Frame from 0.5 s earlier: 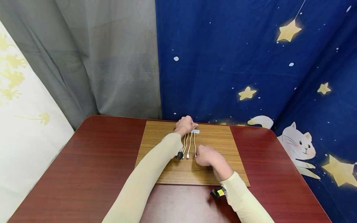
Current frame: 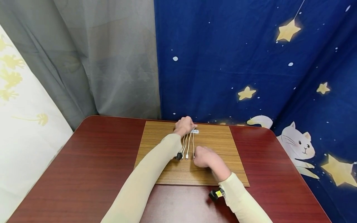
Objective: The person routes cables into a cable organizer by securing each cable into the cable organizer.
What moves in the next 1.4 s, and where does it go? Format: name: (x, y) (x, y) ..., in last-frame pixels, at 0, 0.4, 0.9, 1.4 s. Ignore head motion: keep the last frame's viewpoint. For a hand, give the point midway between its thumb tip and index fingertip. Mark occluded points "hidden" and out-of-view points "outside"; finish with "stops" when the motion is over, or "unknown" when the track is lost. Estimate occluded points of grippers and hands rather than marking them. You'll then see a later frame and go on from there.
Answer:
left hand: (191, 128) (192, 127) (188, 124) (182, 122)

